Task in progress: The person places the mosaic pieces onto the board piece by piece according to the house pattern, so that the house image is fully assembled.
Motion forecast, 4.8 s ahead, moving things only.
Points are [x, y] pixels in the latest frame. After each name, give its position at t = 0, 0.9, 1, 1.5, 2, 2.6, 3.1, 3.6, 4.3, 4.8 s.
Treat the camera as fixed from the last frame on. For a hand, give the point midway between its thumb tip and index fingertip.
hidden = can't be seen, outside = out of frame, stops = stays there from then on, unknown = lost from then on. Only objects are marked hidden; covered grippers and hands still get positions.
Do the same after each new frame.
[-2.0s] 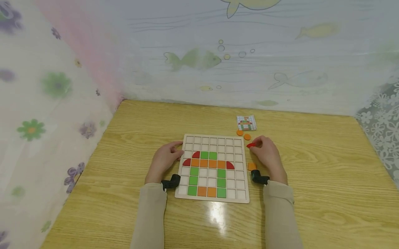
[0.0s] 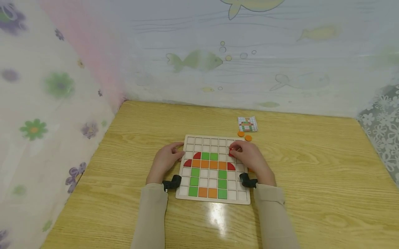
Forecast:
red quarter-circle mosaic piece: [231, 151] [222, 157] stops
right hand: [228, 151] [219, 155] [219, 155] [219, 153] [224, 150] [234, 149] [238, 151] [246, 159] [249, 167] [248, 163]

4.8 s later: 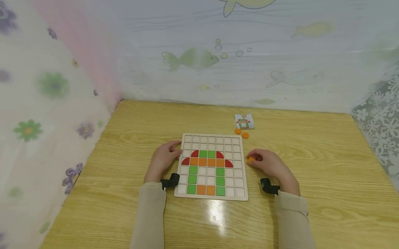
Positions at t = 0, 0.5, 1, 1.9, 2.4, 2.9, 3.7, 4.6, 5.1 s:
orange square mosaic piece: [251, 160] [252, 153] [250, 151] [230, 149] [220, 146] [215, 143] [212, 146] stops
right hand: [245, 160] [248, 153] [246, 150] [227, 148] [218, 144] [214, 142] [211, 145] [211, 143] [217, 140]

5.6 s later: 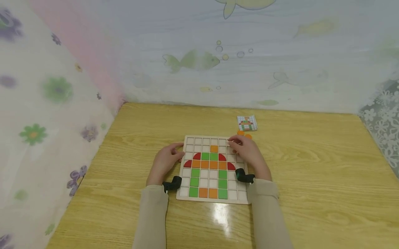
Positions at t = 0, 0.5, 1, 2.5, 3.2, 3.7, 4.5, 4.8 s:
orange round mosaic piece: [248, 136] [248, 137] [248, 138] [250, 141] [250, 137] [241, 136] [221, 140] [220, 140]
right hand: [227, 141] [235, 141] [242, 138] [246, 140] [245, 136] [236, 135] [218, 140] [217, 141]

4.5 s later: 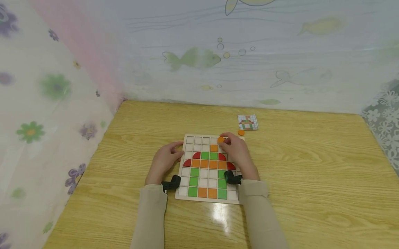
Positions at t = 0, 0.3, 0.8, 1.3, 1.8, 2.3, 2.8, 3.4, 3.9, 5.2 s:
right hand: [218, 139] [217, 140] [215, 141] [214, 141] [213, 140] [214, 139] [224, 135] [232, 134] [240, 134] [237, 134]

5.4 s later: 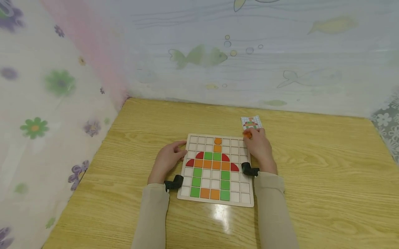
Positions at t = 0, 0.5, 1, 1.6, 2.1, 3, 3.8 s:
orange round mosaic piece: [247, 133] [249, 134] [253, 135] [254, 139] [255, 136] [234, 143] hidden
right hand: [242, 135] [244, 135] [248, 136] [250, 139] [248, 136] [232, 139] unknown

